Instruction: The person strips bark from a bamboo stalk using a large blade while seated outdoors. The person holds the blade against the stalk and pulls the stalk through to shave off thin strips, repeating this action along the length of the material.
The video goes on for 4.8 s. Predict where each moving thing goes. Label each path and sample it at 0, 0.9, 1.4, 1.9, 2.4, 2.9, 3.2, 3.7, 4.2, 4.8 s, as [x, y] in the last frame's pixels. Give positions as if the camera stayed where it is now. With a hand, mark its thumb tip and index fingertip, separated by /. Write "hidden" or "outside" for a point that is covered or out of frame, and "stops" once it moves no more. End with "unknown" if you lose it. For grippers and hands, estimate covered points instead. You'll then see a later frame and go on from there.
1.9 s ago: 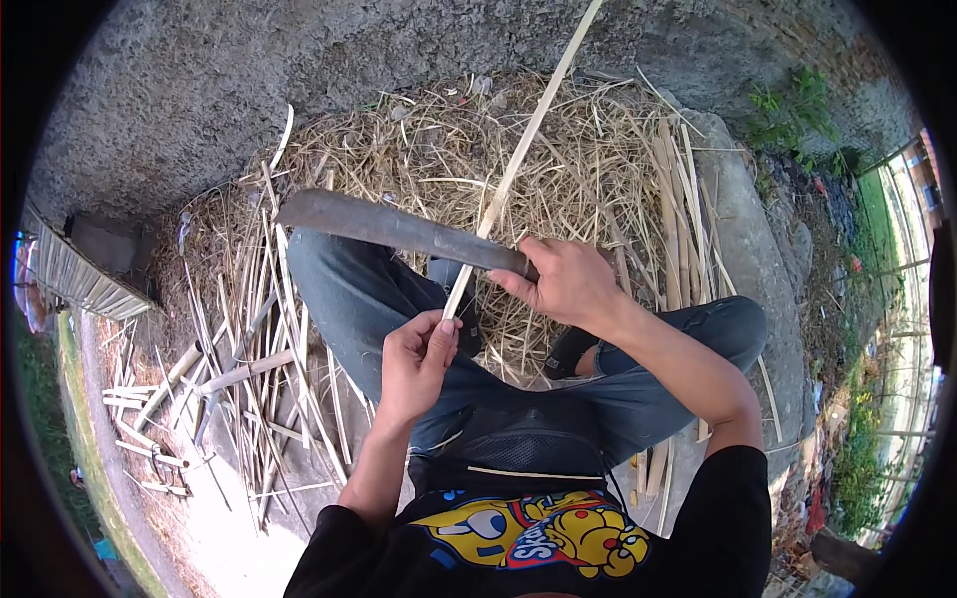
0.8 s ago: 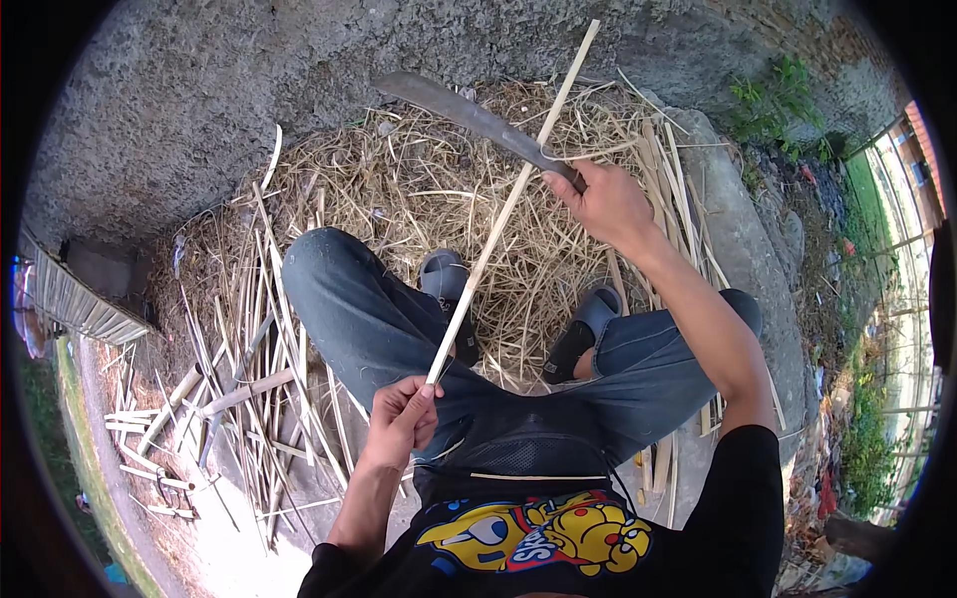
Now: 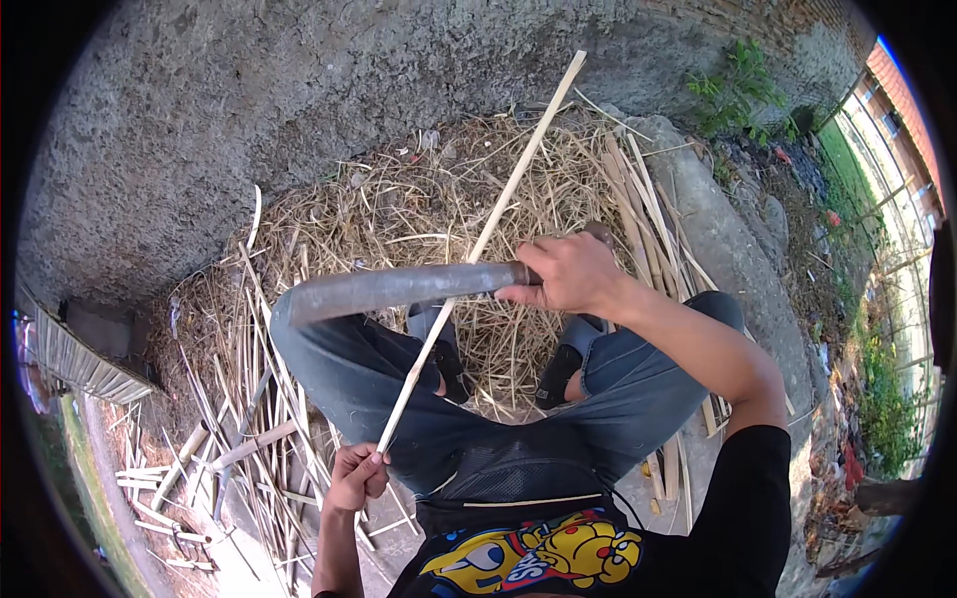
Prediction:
machete with wooden handle: [449, 280] [433, 229] [598, 112] [383, 254] [395, 360] [410, 284] [404, 338] [453, 206] [433, 201] [409, 273]
long thin bamboo strip: [465, 274] [441, 244] [375, 253] [381, 283] [423, 326] [440, 314] [447, 302] [437, 292] [419, 299] [413, 323]
left hand: [376, 447]/[387, 455] [359, 436]/[372, 444] [338, 456]/[351, 467] [361, 381]/[359, 391] [408, 376]/[404, 384] [415, 377]/[419, 394] [419, 378]/[422, 393] [416, 379]/[421, 392] [403, 390]/[411, 402] [391, 442]/[393, 458]
right hand: [502, 297]/[529, 261] [489, 219]/[522, 198] [591, 122]/[587, 151] [443, 316]/[472, 297] [447, 379]/[471, 336] [455, 320]/[492, 285] [453, 336]/[488, 298] [475, 272]/[517, 252] [481, 250]/[522, 243] [464, 293]/[500, 270]

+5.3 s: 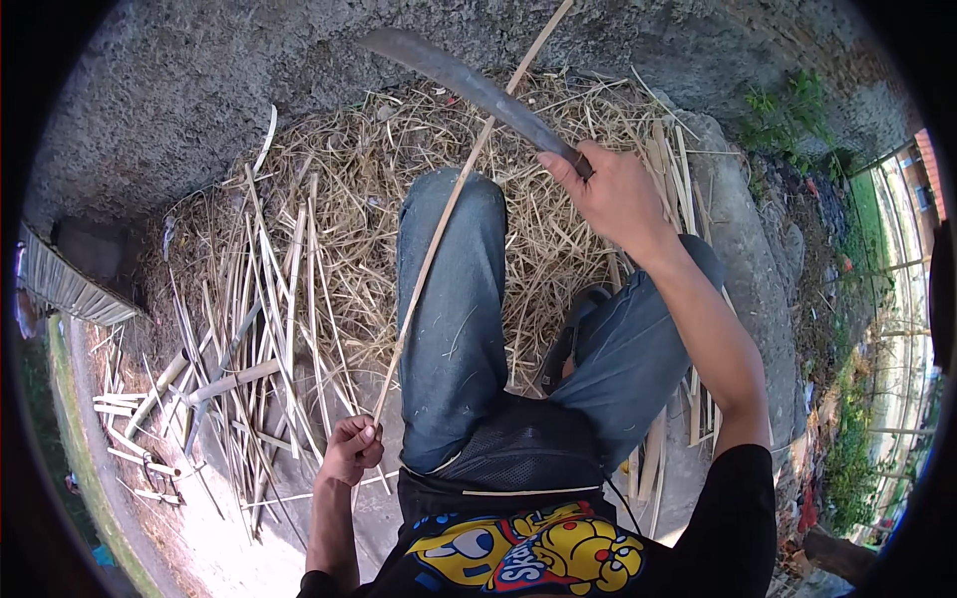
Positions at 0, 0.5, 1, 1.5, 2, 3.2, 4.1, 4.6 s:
machete with wooden handle: [501, 105] [546, 68] [451, 221] [661, 105] [654, 104] [679, 147] [436, 195] [540, 99]
long thin bamboo strip: [434, 247] [433, 246] [423, 248] [386, 131] [170, 231] [466, 299] [451, 243] [457, 234]
left hand: [369, 421]/[374, 435] [366, 435]/[370, 450] [352, 438]/[359, 455] [336, 356]/[346, 377] [156, 226]/[175, 202] [380, 361]/[379, 350] [418, 320]/[417, 298] [406, 333]/[403, 313]
right hand: [537, 168]/[578, 175] [568, 129]/[602, 151] [511, 233]/[554, 212] [642, 98]/[642, 126] [624, 128]/[638, 148] [662, 136]/[648, 138] [488, 259]/[526, 233] [543, 164]/[576, 171]

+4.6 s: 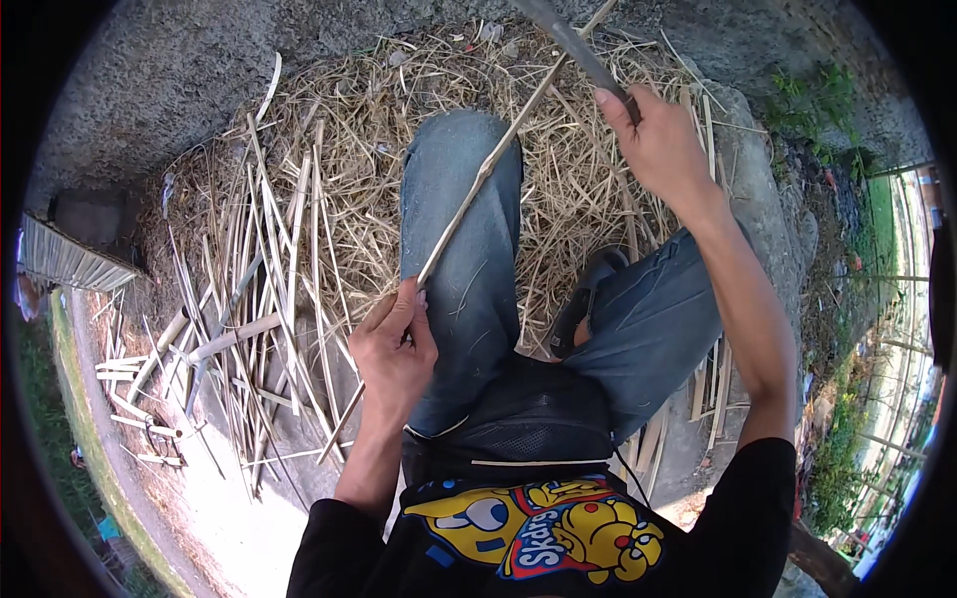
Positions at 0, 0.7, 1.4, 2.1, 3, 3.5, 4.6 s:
machete with wooden handle: [576, 48] [514, 66] [546, 49] [479, 130] [474, 173] [471, 174] [683, 52]
long thin bamboo strip: [476, 187] [474, 186] [469, 196] [452, 207] [464, 205] [467, 204] [432, 187]
left hand: [414, 293]/[412, 271] [407, 292]/[406, 273] [398, 313]/[396, 293] [376, 321]/[376, 304] [352, 341]/[354, 324] [354, 341]/[357, 326] [320, 341]/[317, 343]
right hand: [576, 118]/[609, 128] [540, 143]/[579, 146] [572, 108]/[606, 126] [540, 175]/[578, 163] [540, 207]/[575, 187] [554, 187]/[593, 175] [696, 81]/[693, 119]

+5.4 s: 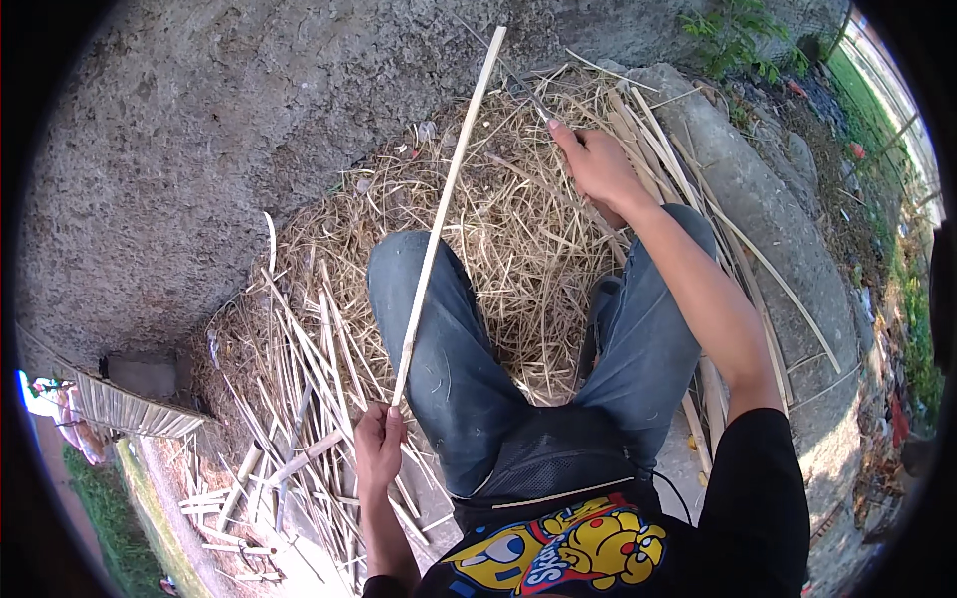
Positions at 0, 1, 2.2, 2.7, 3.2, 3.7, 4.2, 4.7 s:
machete with wooden handle: [538, 108] [418, 203] [565, 58] [508, 123] [412, 322] [386, 251] [398, 319] [404, 312]
long thin bamboo strip: [428, 266] [418, 310] [417, 345] [382, 263] [416, 286] [408, 307] [410, 299] [421, 311]
left hand: [390, 403]/[396, 418] [404, 420]/[418, 439] [392, 481]/[400, 497] [362, 372]/[374, 372] [400, 368]/[416, 387] [402, 384]/[417, 403] [404, 380]/[420, 400] [415, 385]/[432, 402]
right hand: [555, 120]/[570, 164] [468, 252]/[493, 225] [559, 93]/[581, 119] [537, 164]/[548, 190] [469, 321]/[483, 279] [450, 284]/[475, 248] [451, 325]/[474, 282] [451, 305]/[479, 271]

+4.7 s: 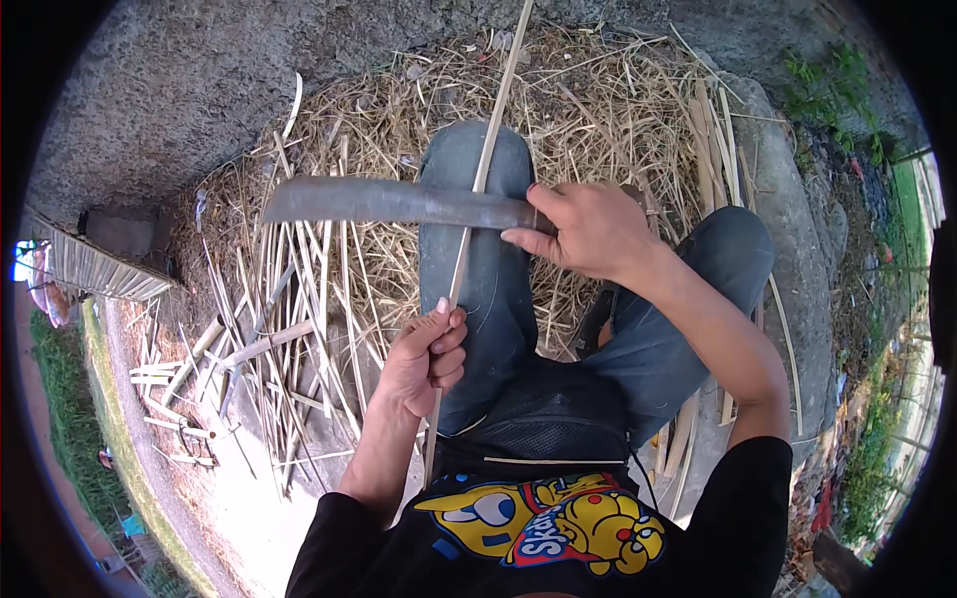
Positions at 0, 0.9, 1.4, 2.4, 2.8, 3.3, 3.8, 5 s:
machete with wooden handle: [453, 208] [479, 140] [444, 207] [730, 75] [666, 72] [636, 82] [617, 50] [497, 140]
long thin bamboo strip: [473, 212] [458, 232] [457, 234] [448, 232] [480, 227] [491, 208] [447, 209] [455, 200]
left hand: [438, 296]/[451, 321] [406, 333]/[415, 358] [407, 328]/[415, 350] [338, 383]/[345, 403] [354, 353]/[360, 376] [363, 348]/[372, 372] [361, 351]/[370, 370] [367, 346]/[375, 367]
right hand: [515, 217]/[554, 192] [532, 174]/[566, 161] [500, 225]/[533, 196] [732, 64]/[715, 100] [640, 82]/[632, 103] [614, 91]/[609, 131] [636, 100]/[633, 130] [567, 155]/[600, 153]

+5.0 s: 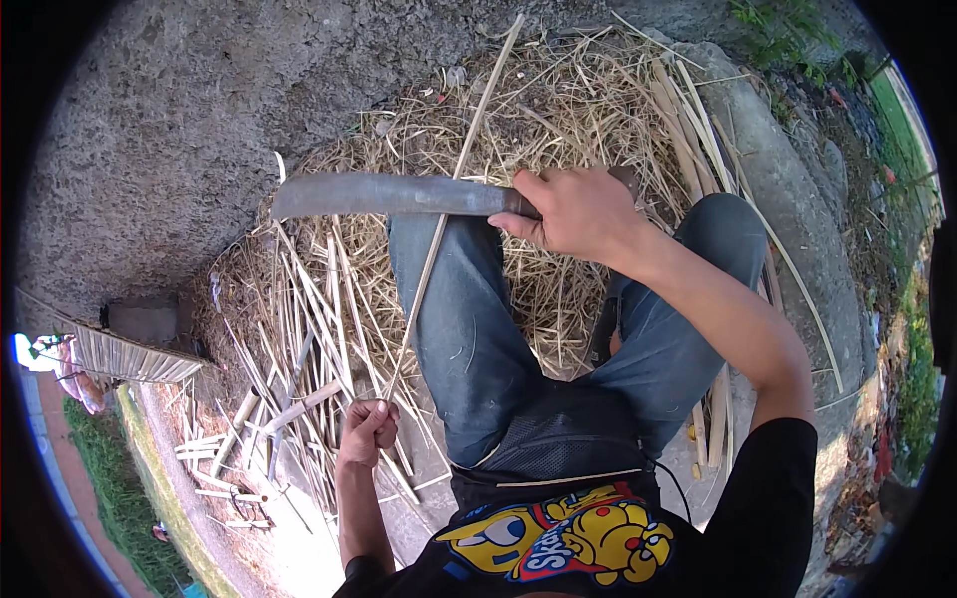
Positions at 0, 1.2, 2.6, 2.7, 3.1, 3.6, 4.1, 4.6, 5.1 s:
machete with wooden handle: [441, 196] [519, 50] [575, 136] [605, 106] [523, 171] [510, 201] [553, 194] [550, 195] [574, 165]
long thin bamboo strip: [434, 251] [451, 257] [428, 295] [428, 295] [451, 273] [469, 258] [442, 275] [469, 261] [473, 246]
left hand: [380, 399]/[393, 417] [377, 410]/[390, 427] [358, 360]/[356, 369] [359, 357]/[356, 367] [381, 338]/[376, 346] [398, 328]/[391, 326] [288, 419]/[280, 404] [338, 383]/[330, 376] [358, 357]/[348, 347]
right hand: [504, 192]/[544, 177] [571, 92]/[604, 119] [604, 169]/[609, 205] [617, 149]/[616, 185] [549, 212]/[553, 252] [532, 247]/[532, 285] [567, 228]/[561, 261] [569, 245]/[558, 280] [581, 229]/[568, 265]

